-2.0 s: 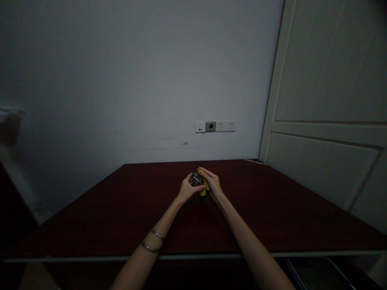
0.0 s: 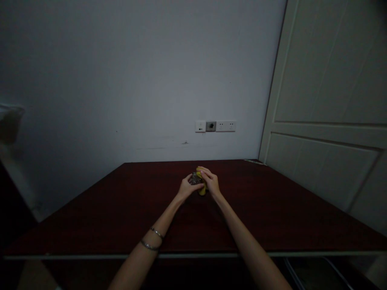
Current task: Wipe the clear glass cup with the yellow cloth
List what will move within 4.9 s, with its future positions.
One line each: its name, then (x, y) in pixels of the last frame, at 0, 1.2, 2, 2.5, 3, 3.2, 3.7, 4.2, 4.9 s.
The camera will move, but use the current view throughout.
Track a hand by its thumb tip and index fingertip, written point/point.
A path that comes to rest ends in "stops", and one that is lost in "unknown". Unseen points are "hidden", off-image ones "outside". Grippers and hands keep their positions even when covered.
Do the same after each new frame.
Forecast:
yellow cloth: (202, 181) (205, 174) (202, 183) (204, 184) (204, 186) (198, 175) stops
right hand: (202, 172)/(198, 171) (198, 175)/(203, 164) (200, 173)/(197, 168) (202, 171)/(200, 167) (200, 173)/(198, 169) (196, 177)/(194, 173) stops

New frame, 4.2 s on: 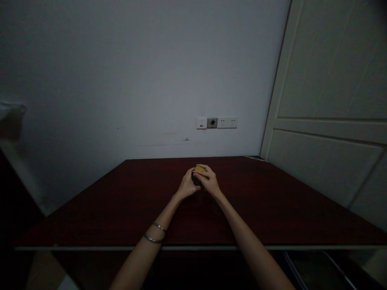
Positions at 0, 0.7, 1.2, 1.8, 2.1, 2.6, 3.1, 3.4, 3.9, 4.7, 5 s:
yellow cloth: (200, 170) (201, 170) (202, 174) (205, 181) (204, 180) (205, 181) (201, 172) (198, 171) (205, 179) (200, 174) (205, 174)
left hand: (202, 187)/(198, 169) (203, 184)/(197, 169) (203, 182)/(197, 169) (203, 178)/(199, 171) (201, 177)/(199, 171) (203, 179)/(200, 172) (201, 183)/(199, 174) (200, 182)/(198, 175) (204, 181)/(200, 172) (196, 172)/(198, 175) (200, 182)/(195, 167)
right hand: (197, 174)/(195, 170) (198, 172)/(195, 168) (199, 171)/(197, 167) (202, 169)/(199, 165) (201, 171)/(198, 167) (200, 171)/(198, 168) (197, 174)/(195, 170) (195, 177)/(193, 175) (203, 167)/(200, 164) (194, 181)/(199, 163) (198, 173)/(202, 165)

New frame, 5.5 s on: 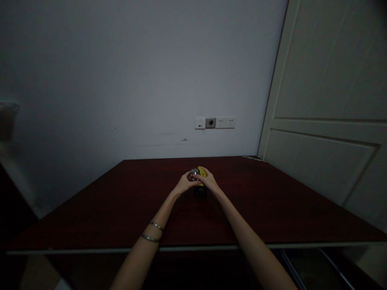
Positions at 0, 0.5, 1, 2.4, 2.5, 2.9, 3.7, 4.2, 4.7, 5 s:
yellow cloth: (202, 174) (202, 178) (201, 175) (203, 178) (205, 183) (198, 171) (204, 182) (204, 181) (204, 181) (202, 178)
right hand: (195, 175)/(199, 167) (199, 172)/(196, 168) (198, 172)/(196, 168) (198, 172)/(196, 168) (199, 170)/(197, 168) (194, 176)/(192, 173) (200, 170)/(198, 166) (201, 169)/(200, 165) (203, 167)/(201, 164) (202, 169)/(200, 161)

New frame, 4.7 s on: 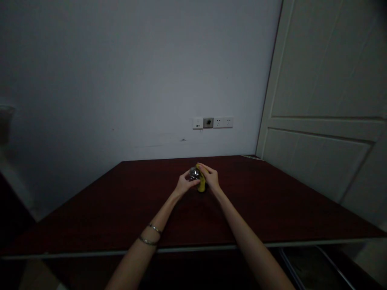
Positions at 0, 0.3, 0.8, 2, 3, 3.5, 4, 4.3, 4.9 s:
yellow cloth: (201, 181) (199, 178) (198, 174) (198, 178) (202, 183) (202, 185) (196, 170) (198, 170) (199, 181)
left hand: (200, 181)/(196, 170) (196, 176)/(195, 171) (191, 172)/(193, 176) (199, 180)/(193, 168) (201, 187)/(195, 169) (201, 187)/(194, 169) unknown
right hand: (200, 167)/(198, 164) (200, 169)/(197, 162) (192, 180)/(196, 162) (196, 172)/(194, 166) (198, 169)/(195, 166) (197, 170)/(195, 167) (193, 174)/(190, 171) (195, 172)/(192, 168) (197, 171)/(194, 167)

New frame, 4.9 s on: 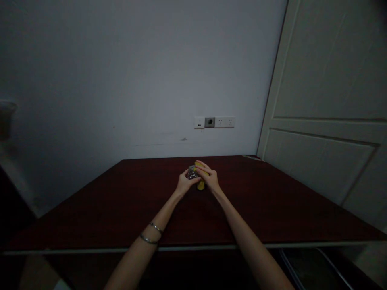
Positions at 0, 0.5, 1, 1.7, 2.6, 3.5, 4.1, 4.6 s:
yellow cloth: (200, 180) (200, 181) (202, 183) (199, 172) (199, 174) (202, 176) (200, 181) (203, 181)
left hand: (201, 179)/(196, 169) (200, 178)/(196, 171) (200, 180)/(196, 173) (199, 182)/(194, 173) (195, 172)/(197, 177) (199, 179)/(194, 168) (199, 179)/(191, 168) (202, 183)/(194, 166)
right hand: (198, 170)/(196, 166) (198, 170)/(196, 166) (198, 169)/(196, 165) (196, 173)/(193, 169) (194, 182)/(197, 162) (197, 171)/(199, 165) (200, 168)/(197, 164) (201, 167)/(199, 164)

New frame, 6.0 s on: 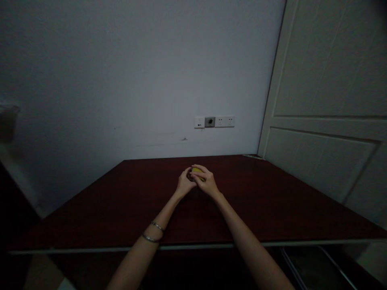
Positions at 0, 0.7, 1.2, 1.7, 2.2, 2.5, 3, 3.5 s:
yellow cloth: (197, 171) (200, 175) (201, 181) (201, 180) (199, 174) (199, 174) (199, 175) (199, 180)
left hand: (199, 182)/(193, 168) (200, 179)/(195, 170) (200, 178)/(195, 170) (199, 177)/(195, 169) (195, 172)/(194, 169) (195, 175)/(195, 173) (199, 179)/(195, 169) (200, 179)/(195, 168)
right hand: (194, 176)/(190, 173) (197, 172)/(193, 170) (199, 170)/(196, 167) (202, 167)/(199, 164) (192, 182)/(196, 162) (193, 179)/(197, 162) (194, 173)/(197, 163) (199, 167)/(197, 162)

